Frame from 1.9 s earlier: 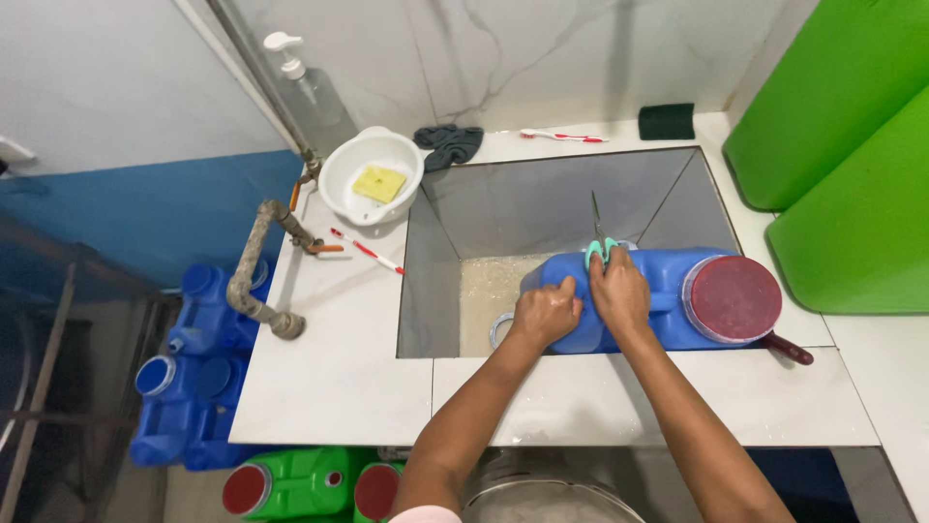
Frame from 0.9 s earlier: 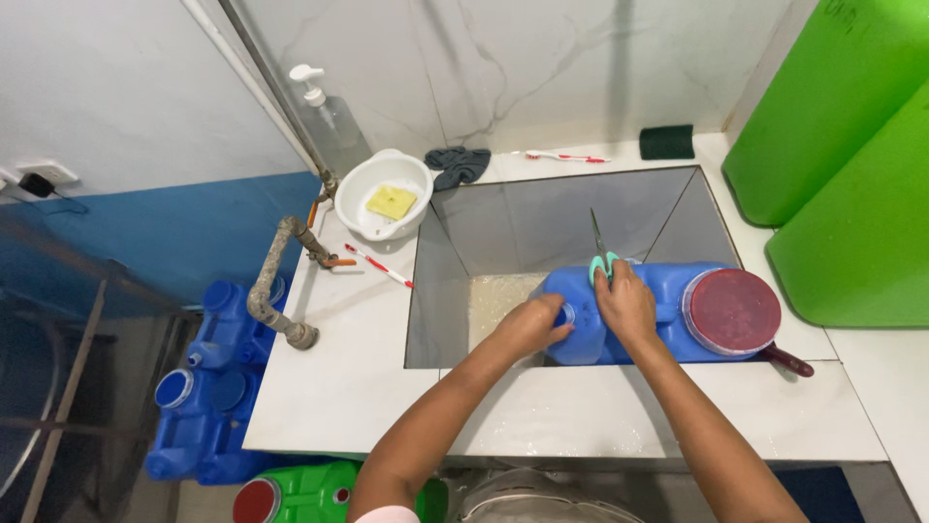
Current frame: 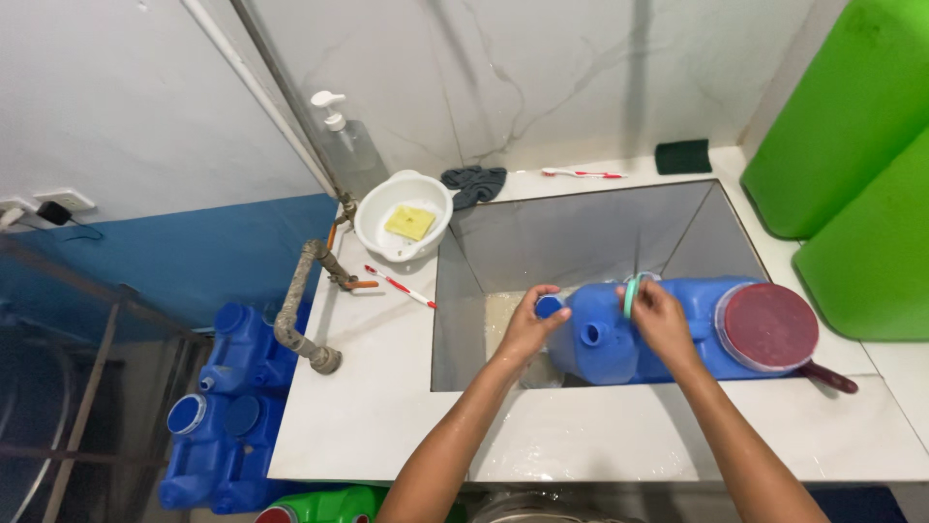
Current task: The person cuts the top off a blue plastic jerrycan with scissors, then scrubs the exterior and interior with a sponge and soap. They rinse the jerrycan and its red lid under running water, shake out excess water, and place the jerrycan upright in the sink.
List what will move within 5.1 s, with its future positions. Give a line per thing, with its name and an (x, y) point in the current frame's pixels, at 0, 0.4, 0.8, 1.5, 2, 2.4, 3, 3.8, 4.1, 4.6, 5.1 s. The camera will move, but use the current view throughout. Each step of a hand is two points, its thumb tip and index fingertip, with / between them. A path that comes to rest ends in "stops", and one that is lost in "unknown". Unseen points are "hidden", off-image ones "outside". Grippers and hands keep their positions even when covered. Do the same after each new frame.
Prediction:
blue plastic jerrycan: (679, 328) (679, 328) (679, 328) (679, 328) (679, 328) (679, 328) (662, 330) (533, 341) (533, 342) (537, 342) (540, 338)
scissors with mint green handles: (633, 291) (560, 341) (560, 309) (515, 307) (577, 262) (620, 247) (793, 269) (529, 281) (609, 257) (527, 293) (613, 364)
small blue cap: (547, 307) (513, 292) (507, 304) (496, 291) (518, 297) (521, 312) (391, 344) stops
large red lid: (768, 325) (768, 325) (768, 325) (768, 325) (768, 325) (768, 325) (758, 326) (559, 341) (571, 340) stops
short printed plastic seal strip: hidden (517, 288) (514, 302) (505, 291) (536, 289) (561, 275) hidden hidden hidden hidden hidden
long printed plastic seal strip: (720, 325) (720, 325) (720, 325) (720, 325) (720, 325) (720, 325) (713, 322) (598, 348) (600, 337) (603, 348) (599, 333)
left hand: (570, 313)/(558, 294) (526, 303)/(519, 286) (524, 318)/(517, 304) (517, 304)/(509, 288) (530, 319)/(516, 298) (516, 295)/(524, 298) (406, 336)/(380, 336) (563, 355)/(522, 337) (587, 328)/(558, 295) (552, 352)/(548, 357) (577, 323)/(558, 292)
right hand: (618, 290)/(624, 298) (571, 331)/(564, 370) (549, 320)/(551, 301) (532, 313)/(526, 294) (551, 281)/(559, 272) (596, 256)/(602, 253) (769, 277)/(787, 280) (524, 287)/(523, 291) (604, 257)/(583, 256) (526, 302)/(533, 303) (602, 349)/(610, 322)

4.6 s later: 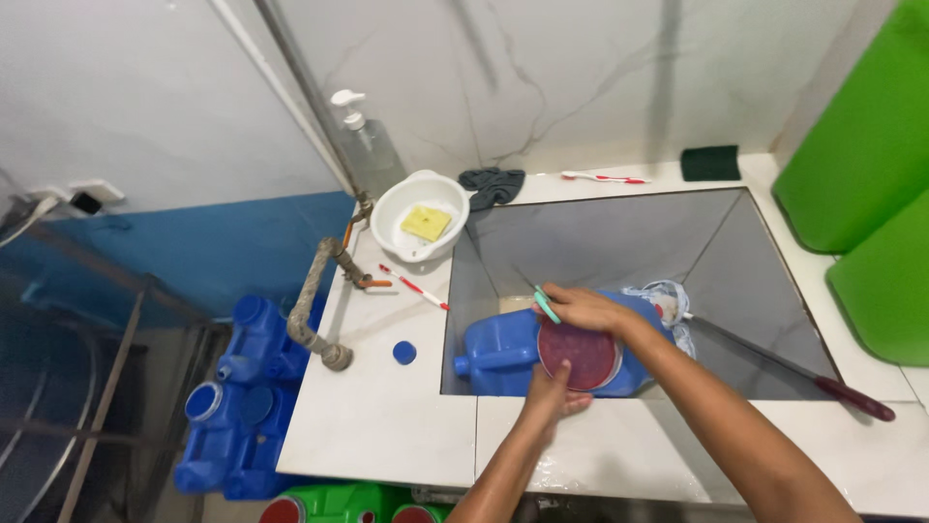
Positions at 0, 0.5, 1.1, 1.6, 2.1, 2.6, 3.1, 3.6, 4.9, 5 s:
blue plastic jerrycan: (549, 349) (551, 346) (551, 343) (560, 342) (571, 346) stops
scissors with mint green handles: (540, 298) (629, 376) (542, 260) (618, 317) (550, 341) (570, 289) (520, 264) (676, 185) (425, 312) (425, 312)
large red lid: (578, 352) (581, 350) (576, 341) (577, 349) (515, 309) (522, 300) (503, 292) (446, 243) (514, 244) (520, 266)
yellow sponge: (425, 222) (425, 222) (425, 222) (425, 222) (425, 222) (425, 222) (425, 222) (425, 222) (467, 229) (479, 228)
long printed plastic seal strip: (617, 359) (615, 344) (616, 349) (583, 307) (495, 282) (515, 281) (492, 269) (589, 256) hidden hidden
left hand: (564, 359)/(560, 364) (591, 332)/(573, 298) (558, 336)/(529, 341) (581, 318)/(548, 307) (511, 299)/(506, 276) (534, 308)/(526, 282) (520, 291)/(512, 272) (444, 280)/(430, 262) (468, 239)/(491, 230) (479, 245)/(506, 236)
right hand: (538, 307)/(546, 308) (617, 360)/(626, 332) (539, 260)/(529, 267) (606, 311)/(605, 301) (567, 334)/(557, 373) (562, 304)/(558, 304) (533, 277)/(535, 262) (671, 203)/(676, 201) (486, 255)/(482, 232) (498, 250)/(486, 230)

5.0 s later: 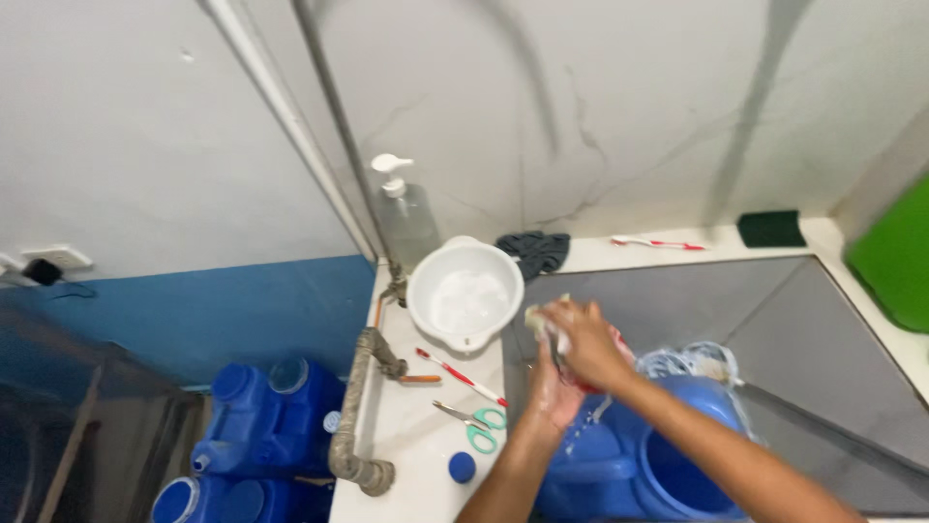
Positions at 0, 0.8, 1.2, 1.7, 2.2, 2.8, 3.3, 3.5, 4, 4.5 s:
blue plastic jerrycan: (646, 453) (646, 453) (646, 453) (646, 453) (639, 441) (692, 393) (664, 377) (665, 383) (601, 397) (607, 399)
large red lid: (595, 363) (574, 341) (561, 366) (465, 431) (443, 465) stops
yellow sponge: (549, 321) (603, 337) (560, 334) (468, 272) (575, 289) (685, 335) (688, 323) (705, 369) (592, 384) (610, 319)
left hand: (537, 331)/(565, 319) (558, 316)/(596, 318) (525, 330)/(558, 320) (501, 437)/(468, 389) (615, 470)/(595, 452) (704, 389)/(671, 378) (647, 346)/(622, 357) (653, 347)/(627, 357) (524, 368)/(509, 388) (526, 369)/(517, 393)
right hand: (561, 337)/(543, 312) (591, 329)/(594, 329) (568, 348)/(564, 340) (480, 279)/(476, 269) (596, 297)/(573, 277) (681, 343)/(678, 338) (671, 344)/(666, 330) (658, 399)/(649, 387) (597, 406)/(591, 391) (603, 338)/(605, 325)

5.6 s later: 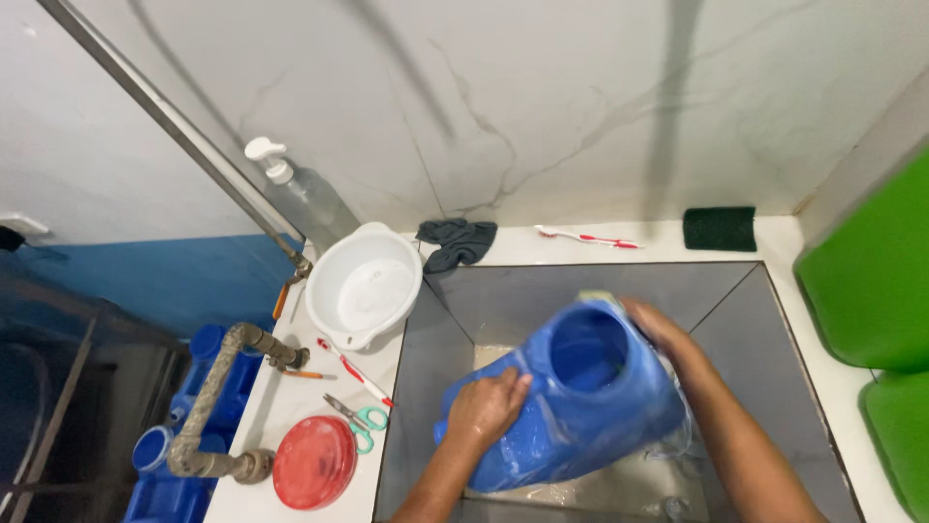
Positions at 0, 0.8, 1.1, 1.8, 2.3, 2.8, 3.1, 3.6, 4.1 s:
blue plastic jerrycan: (569, 400) (565, 412) (561, 421) (548, 404) (544, 404) (566, 395) (585, 415) (585, 409) (564, 414)
yellow sponge: (601, 301) (575, 298) (556, 322) (645, 357) (628, 415) (564, 366) (609, 366) (581, 354) (618, 300)
left hand: (527, 377)/(511, 385) (542, 353)/(524, 320) (545, 365)/(528, 332) (505, 354)/(491, 336) (484, 336)/(474, 330) (549, 328)/(524, 295) (546, 335)/(533, 312) (542, 385)/(524, 371) (525, 387)/(509, 374)
right hand: (617, 304)/(601, 311) (572, 311)/(580, 300) (552, 318)/(560, 316) (634, 367)/(634, 356) (621, 416)/(631, 420) (575, 393)/(564, 367) (616, 403)/(595, 354) (586, 382)/(598, 357) (623, 317)/(629, 292)

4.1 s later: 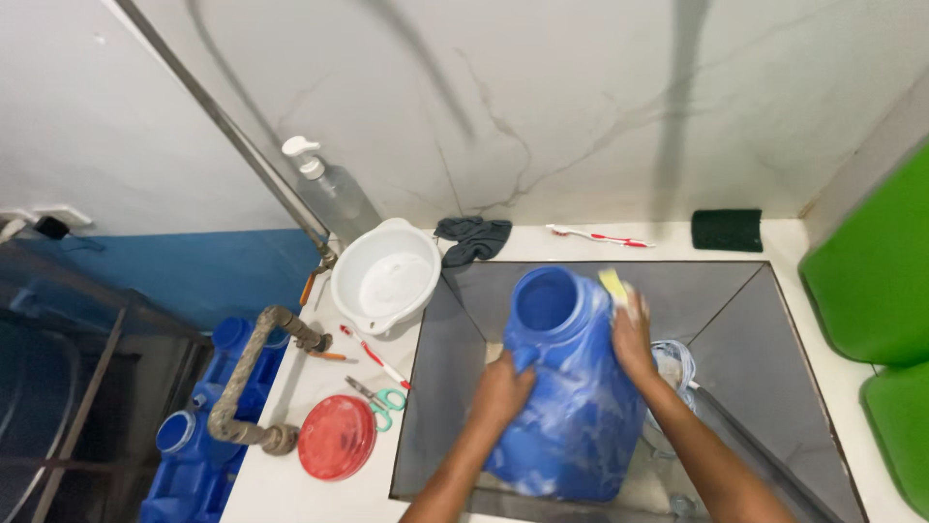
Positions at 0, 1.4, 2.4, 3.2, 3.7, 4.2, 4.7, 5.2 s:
blue plastic jerrycan: (566, 389) (559, 380) (536, 383) (541, 384) (546, 377) (557, 366) (593, 358) (552, 363)
yellow sponge: (614, 286) hidden (394, 273) stops
left hand: (530, 368)/(515, 359) (533, 393)/(524, 364) (491, 355)/(480, 351) (497, 371)/(489, 356) (500, 351)/(486, 334) (513, 329)/(504, 311) (578, 309)/(570, 282) (516, 328)/(499, 327)
right hand: (619, 302)/(624, 280) (542, 300)/(570, 316) (533, 249)/(523, 255) (529, 236)/(514, 240) (530, 246)/(525, 259) (530, 251)/(525, 264) (534, 246)/(527, 251) (607, 246)/(606, 237)

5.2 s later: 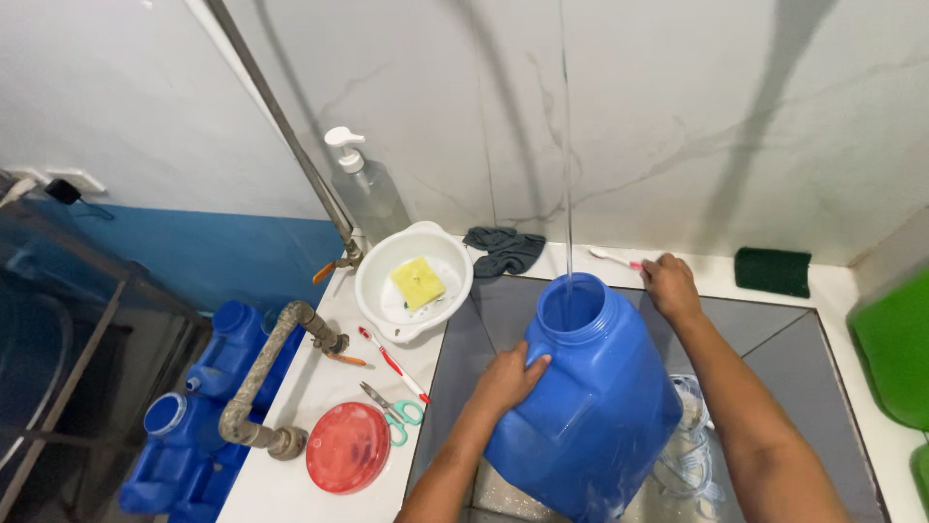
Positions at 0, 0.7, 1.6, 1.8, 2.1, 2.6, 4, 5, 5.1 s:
blue plastic jerrycan: (584, 400) (595, 397) (586, 404) (582, 413) (577, 414) (617, 388) (602, 416) (578, 413) (585, 402)
red and white toothbrush: (633, 264) (623, 368) (634, 259) (653, 269) stops
left hand: (549, 357)/(528, 353) (578, 350)/(555, 343) (543, 357)/(523, 364) (532, 362)/(522, 378) (523, 363)/(512, 375) (604, 319)/(588, 299) (541, 357)/(557, 333) (529, 377)/(514, 357) (537, 367)/(523, 343)
right hand: (646, 277)/(646, 267) (650, 399)/(628, 360) (624, 262)/(615, 245) (568, 285)/(561, 288) (569, 273)/(564, 288) (566, 256)/(557, 278) (556, 276)/(550, 288) (559, 259)/(552, 269) (562, 255)/(554, 262)

